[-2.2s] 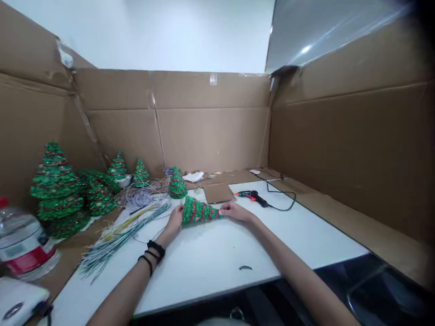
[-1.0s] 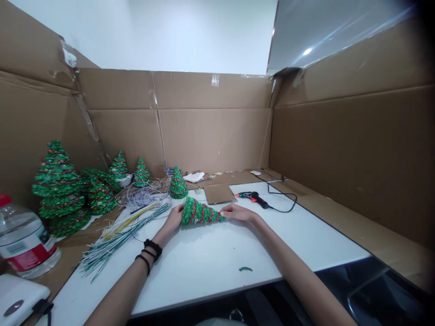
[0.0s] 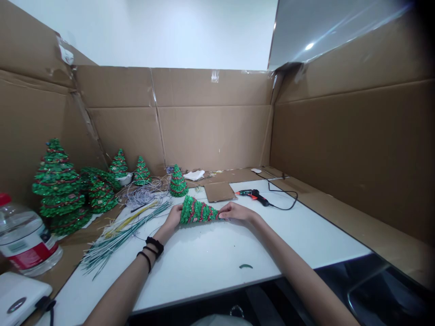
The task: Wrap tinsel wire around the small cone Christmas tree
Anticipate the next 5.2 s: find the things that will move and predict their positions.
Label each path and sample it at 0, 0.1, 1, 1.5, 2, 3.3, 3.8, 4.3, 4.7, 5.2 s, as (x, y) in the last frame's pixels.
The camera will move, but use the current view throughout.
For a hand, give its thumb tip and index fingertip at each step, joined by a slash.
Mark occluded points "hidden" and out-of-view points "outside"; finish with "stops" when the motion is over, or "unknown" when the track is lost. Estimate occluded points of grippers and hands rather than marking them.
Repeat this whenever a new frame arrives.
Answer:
left hand: (192, 210)/(193, 212) (192, 210)/(193, 212) (192, 211)/(192, 212) (192, 210)/(192, 211) (191, 210)/(192, 212) (193, 210)/(193, 213) (193, 212)/(194, 215) (185, 202)/(186, 210) (181, 208)/(179, 210) (172, 203)/(173, 203)
right hand: (219, 217)/(218, 220) (219, 217)/(219, 220) (221, 216)/(219, 219) (220, 216)/(219, 219) (220, 215)/(220, 219) (223, 212)/(218, 216) (228, 193)/(229, 199) (226, 195)/(228, 201) (225, 196)/(227, 199) (226, 194)/(226, 196)

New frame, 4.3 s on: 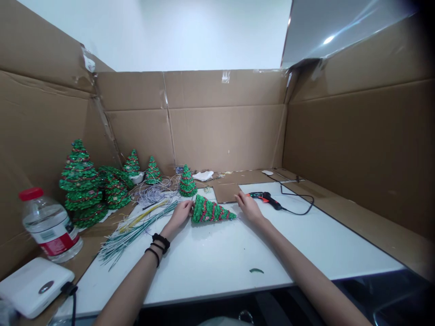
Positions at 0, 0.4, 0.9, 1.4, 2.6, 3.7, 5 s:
wooden-handled needle tool: hidden hidden (186, 201) (197, 192) (250, 194) (242, 203) (234, 210)
thin pale tinsel wire: hidden hidden hidden (209, 177) (233, 205) hidden hidden
left hand: (194, 201)/(195, 209) (191, 207)/(188, 209) (181, 202)/(182, 202) (189, 195)/(194, 194) (195, 197)/(198, 198) (193, 197)/(196, 192) (190, 196)/(193, 193)
right hand: (236, 196)/(238, 202) (234, 197)/(236, 200) (235, 195)/(236, 198) (224, 201)/(224, 202) (241, 188)/(240, 203) (230, 209)/(230, 217) (224, 215)/(226, 222)

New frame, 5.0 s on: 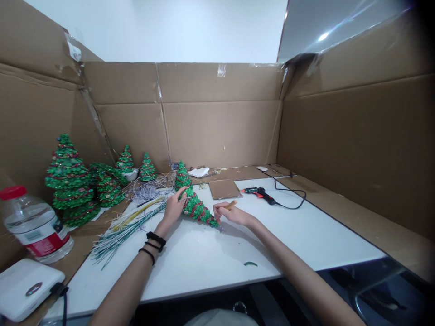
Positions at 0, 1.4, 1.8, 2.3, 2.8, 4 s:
small green cone Christmas tree: (197, 208) (191, 203) (192, 201) (193, 205) (194, 208) (196, 208)
wooden-handled needle tool: (229, 206) (224, 213) (224, 211) (224, 214) (223, 214) (241, 195)
left hand: (185, 193)/(189, 190) (177, 195)/(174, 190) (172, 193)/(177, 190) (173, 189)/(180, 190) (179, 192)/(183, 193) (179, 193)/(184, 190)
right hand: (220, 211)/(221, 218) (211, 214)/(215, 221) (214, 213)/(216, 216) (216, 215)/(215, 211) (213, 216)/(212, 209) (241, 181)/(230, 175)

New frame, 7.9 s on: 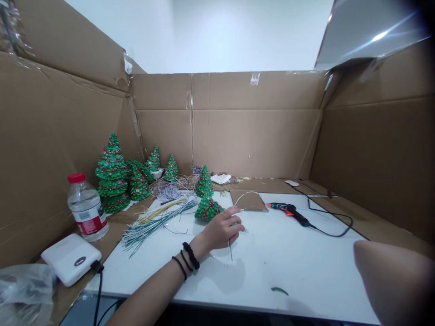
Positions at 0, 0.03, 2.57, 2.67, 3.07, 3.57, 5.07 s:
wooden-handled needle tool: (229, 241) (229, 241) (229, 242) (229, 242) (230, 241) (228, 237) (270, 195)
thin pale tinsel wire: (239, 200) (238, 200) (236, 202) (236, 202) (236, 201) (231, 197) (245, 233)
left hand: (236, 230)/(243, 233) (236, 229)/(243, 233) (236, 229)/(242, 231) (236, 229)/(242, 231) (237, 229)/(242, 231) (234, 225)/(240, 226) (251, 223)/(253, 229)

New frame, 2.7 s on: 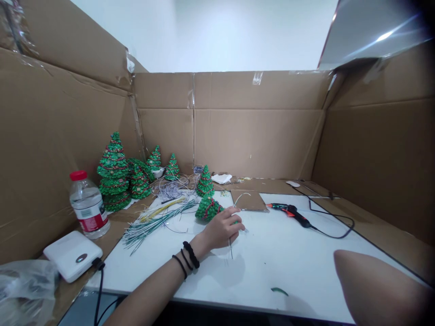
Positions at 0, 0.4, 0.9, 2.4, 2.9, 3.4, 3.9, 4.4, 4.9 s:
wooden-handled needle tool: (230, 241) (230, 240) (228, 236) (271, 194) (273, 194) (269, 195) (261, 197) (256, 202) (249, 206)
thin pale tinsel wire: (237, 201) (237, 200) (232, 196) (245, 232) (245, 233) (245, 233) (242, 233) (240, 232) (236, 231)
left hand: (236, 228)/(243, 231) (237, 228)/(243, 230) (235, 224)/(241, 225) (252, 222)/(254, 229) (253, 224)/(254, 230) (251, 223)/(252, 230) (249, 219)/(247, 225) (246, 215)/(245, 225) (241, 210)/(239, 221)

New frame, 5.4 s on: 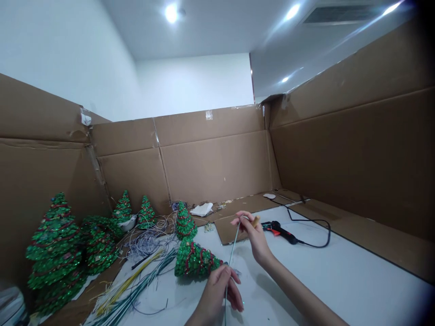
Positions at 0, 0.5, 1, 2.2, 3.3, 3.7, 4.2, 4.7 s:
small green cone Christmas tree: (196, 261) (196, 261) (196, 261) (196, 261) (204, 266) (200, 262) (200, 263) (206, 260)
wooden-handled needle tool: (255, 223) (286, 215) (252, 225) (227, 252) (231, 249) (233, 255) (230, 258) (235, 248)
thin pale tinsel wire: (231, 256) (246, 245) (232, 241) (263, 252) (281, 261) (291, 271) (290, 270) (299, 270)
left hand: (231, 263)/(237, 281) (229, 263)/(237, 283) (221, 255)/(229, 273) (209, 253)/(211, 263) (194, 247)/(195, 246) (172, 242)/(177, 245) (175, 242)/(176, 244) (186, 244)/(188, 248)
right hand: (240, 215)/(238, 217) (271, 207)/(272, 205) (254, 214)/(248, 198) (220, 249)/(217, 252) (225, 252)/(225, 257) (231, 264)/(233, 269) (232, 263)/(234, 270) (235, 252)/(236, 257)

